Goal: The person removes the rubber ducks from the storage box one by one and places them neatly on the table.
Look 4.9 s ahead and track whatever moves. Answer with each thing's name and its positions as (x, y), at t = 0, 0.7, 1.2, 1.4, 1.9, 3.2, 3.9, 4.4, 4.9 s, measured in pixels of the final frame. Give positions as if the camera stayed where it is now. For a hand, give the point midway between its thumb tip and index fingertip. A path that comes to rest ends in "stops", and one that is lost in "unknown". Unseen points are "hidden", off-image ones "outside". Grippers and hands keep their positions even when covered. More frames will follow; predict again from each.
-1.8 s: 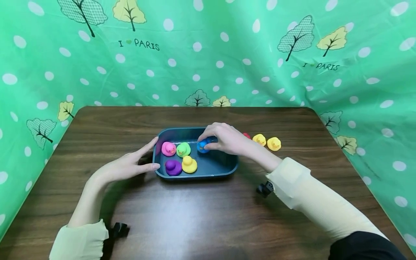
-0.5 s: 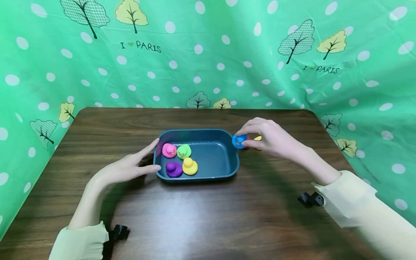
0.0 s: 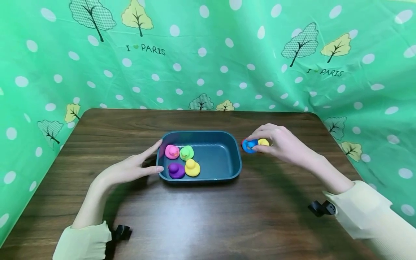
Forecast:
blue rubber duck: (250, 146) (252, 156) (251, 162) stops
right hand: (257, 147) (258, 157) (256, 164) (257, 164) (255, 164) (238, 145) (224, 149) (214, 152) (204, 155)

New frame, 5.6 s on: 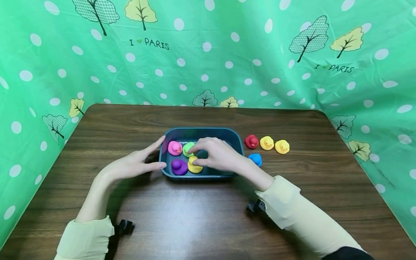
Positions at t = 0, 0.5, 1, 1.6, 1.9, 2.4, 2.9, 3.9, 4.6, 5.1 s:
yellow rubber duck: (195, 165) (195, 165) (195, 165) (197, 162) (200, 159) (211, 153) (224, 149) (251, 148) (269, 155) (273, 159)
right hand: (196, 159) (195, 161) (196, 161) (198, 159) (201, 156) (212, 150) (226, 147) (255, 145) (274, 152) (278, 156)

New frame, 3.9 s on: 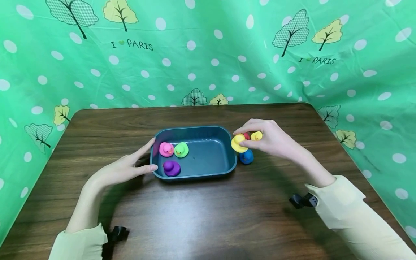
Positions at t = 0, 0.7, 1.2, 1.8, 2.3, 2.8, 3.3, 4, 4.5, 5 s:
yellow rubber duck: (239, 144) (257, 150) (261, 154) stops
right hand: (244, 141) (263, 147) (267, 151) (267, 153) (268, 150) (264, 141) (247, 134) (229, 133) (220, 134) (208, 139)

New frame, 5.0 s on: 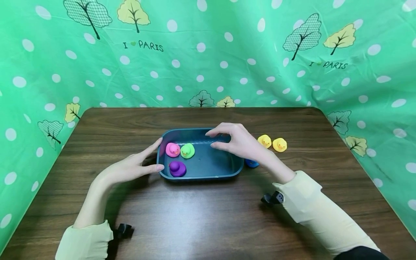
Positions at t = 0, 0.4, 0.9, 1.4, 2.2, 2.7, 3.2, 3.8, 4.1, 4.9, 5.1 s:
green rubber duck: (187, 151) (187, 151) (187, 151) (187, 151) (188, 151) (188, 152) (191, 149) (203, 143) (209, 142) (224, 139) (229, 139)
right hand: (215, 141) (208, 144) (200, 144) (195, 146) (187, 151) (189, 151) (193, 148) (205, 142) (212, 140) (228, 138) (234, 138)

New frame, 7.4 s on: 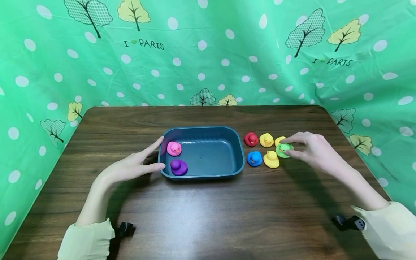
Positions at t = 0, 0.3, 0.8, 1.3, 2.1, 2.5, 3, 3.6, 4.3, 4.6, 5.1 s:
green rubber duck: (284, 150) (288, 154) (290, 159) (289, 160) stops
right hand: (290, 148) (293, 151) (295, 156) (295, 157) (291, 145) (284, 140) (271, 136) (255, 136) (241, 138) (234, 138) (225, 138)

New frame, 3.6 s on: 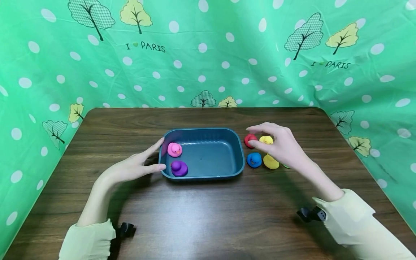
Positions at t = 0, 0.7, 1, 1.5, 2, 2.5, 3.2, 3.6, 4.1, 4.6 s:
right hand: (255, 137) (241, 139) (235, 139) (225, 139) (214, 140) (206, 142) (195, 149) (186, 154) (181, 161) (177, 166)

